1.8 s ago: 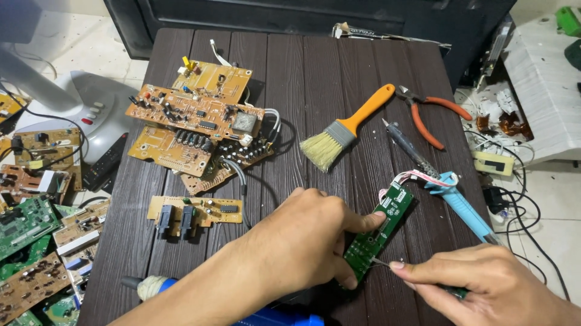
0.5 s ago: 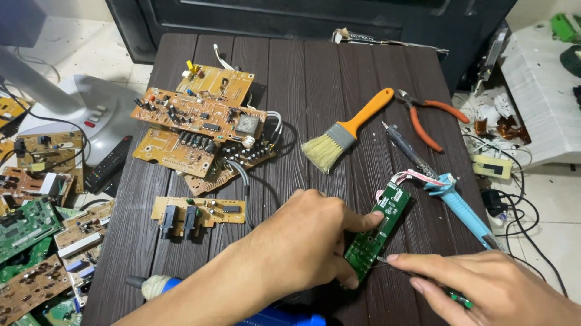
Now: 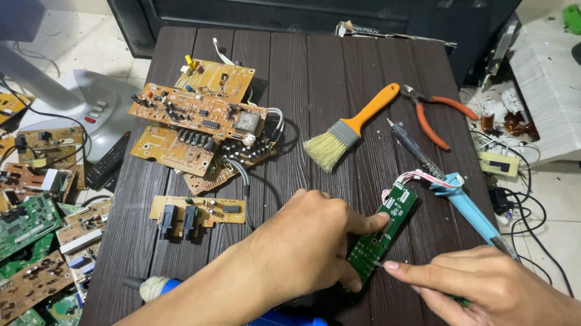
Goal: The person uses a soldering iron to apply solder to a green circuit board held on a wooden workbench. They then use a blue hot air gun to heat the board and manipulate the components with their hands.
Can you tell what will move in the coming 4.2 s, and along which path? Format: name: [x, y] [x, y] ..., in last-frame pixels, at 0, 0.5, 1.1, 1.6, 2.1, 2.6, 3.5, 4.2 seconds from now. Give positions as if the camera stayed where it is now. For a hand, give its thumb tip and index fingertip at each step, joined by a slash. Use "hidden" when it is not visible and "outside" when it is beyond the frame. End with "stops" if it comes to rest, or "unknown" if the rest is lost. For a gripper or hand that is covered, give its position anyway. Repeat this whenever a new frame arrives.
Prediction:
thin green-handled screwdriver: [445, 293] hidden hidden hidden [450, 280] [443, 290] hidden [446, 287]
right hand: [417, 288]/[386, 259] [421, 289]/[387, 262] [411, 273]/[388, 254] [417, 282]/[385, 255] [418, 276]/[404, 253] [413, 279]/[389, 255] [414, 275]/[391, 254] [416, 276]/[396, 251]

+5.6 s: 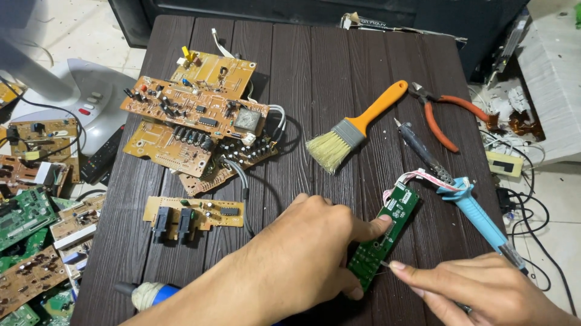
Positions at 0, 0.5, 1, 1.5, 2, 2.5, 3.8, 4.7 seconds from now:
long green circuit board with ribbon wires: [384, 237] [384, 236] [383, 237] [380, 230] [373, 227] [371, 226] stops
thin green-handled screwdriver: [449, 300] [455, 294] [455, 310] [387, 260] [381, 258] [383, 262] [375, 261] [429, 304]
left hand: [357, 294]/[387, 220] [360, 296]/[386, 217] [364, 298]/[385, 217] [365, 295]/[381, 198] [368, 298]/[362, 171] [367, 297]/[360, 176] [371, 300]/[351, 191] [371, 301]/[349, 188]
right hand: [417, 284]/[396, 262] [427, 273]/[408, 252] [431, 300]/[402, 269] [427, 292]/[399, 266] [415, 292]/[392, 260] [394, 279]/[390, 279] [383, 284]/[385, 276] [384, 260]/[384, 276]

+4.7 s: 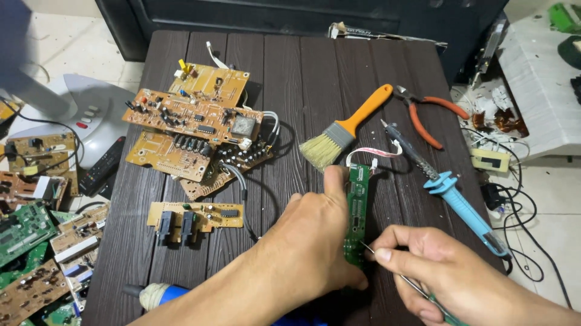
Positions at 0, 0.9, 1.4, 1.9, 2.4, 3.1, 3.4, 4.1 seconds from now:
long green circuit board with ribbon wires: [357, 220] [371, 224] [369, 223] stops
thin green-handled screwdriver: [419, 292] [444, 308] stops
light blue soldering iron: [441, 184] [451, 189] [492, 254] [491, 264] [489, 258] [489, 252] stops
left hand: [364, 290]/[339, 186] [369, 296]/[348, 201] [365, 291]/[343, 217] stops
right hand: [376, 253]/[377, 268] [448, 221]/[462, 189] [510, 262]/[506, 242] [505, 269]/[503, 248] [507, 266]/[502, 240] [506, 262]/[502, 233] [506, 262]/[501, 235] [507, 263]/[501, 231]

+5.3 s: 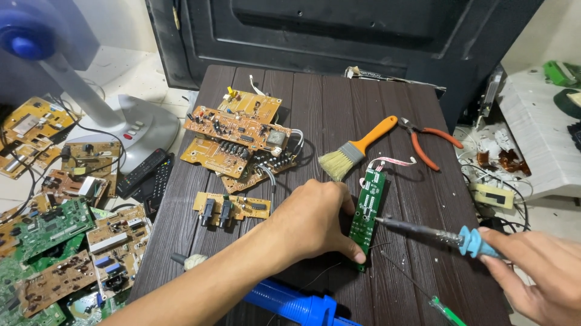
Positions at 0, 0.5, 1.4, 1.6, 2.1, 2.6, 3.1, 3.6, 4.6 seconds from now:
light blue soldering iron: [469, 242] [467, 251] [473, 247] [467, 252] [470, 252] [468, 253] [470, 253] [471, 253] [478, 251]

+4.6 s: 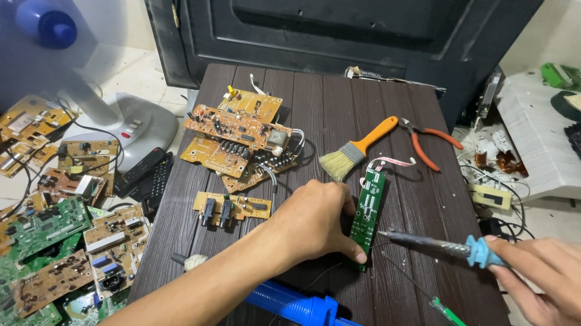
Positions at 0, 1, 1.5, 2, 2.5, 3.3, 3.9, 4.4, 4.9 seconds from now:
long green circuit board with ribbon wires: [367, 216] [384, 204] [353, 202] outside hidden hidden outside outside outside
light blue soldering iron: [478, 252] [459, 201] [449, 210] [470, 211] stops
left hand: [363, 267]/[346, 215] [386, 266]/[341, 227] [316, 241]/[305, 252] outside unknown
right hand: [492, 265]/[487, 239] [470, 221]/[472, 209] [458, 231]/[462, 214] [473, 240]/[481, 210] outside outside outside outside outside

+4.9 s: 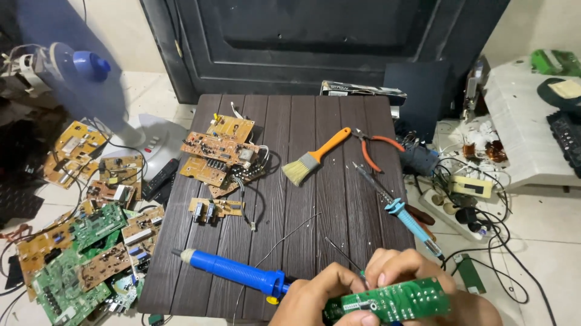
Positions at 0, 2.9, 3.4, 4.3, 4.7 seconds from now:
long green circuit board with ribbon wires: [386, 302] [271, 199] stops
small yellow circuit board with two black jacks and green underside: [216, 208] [227, 227] [339, 266] [380, 303] [361, 293]
left hand: [379, 313]/[360, 295] [215, 221]/[234, 219] [338, 263]/[349, 247] [360, 295]/[365, 288] [364, 318]/[356, 277]
right hand: [406, 320]/[384, 287] [379, 281]/[372, 271] [364, 269]/[360, 235] [383, 289]/[377, 277] [382, 295]/[376, 271]

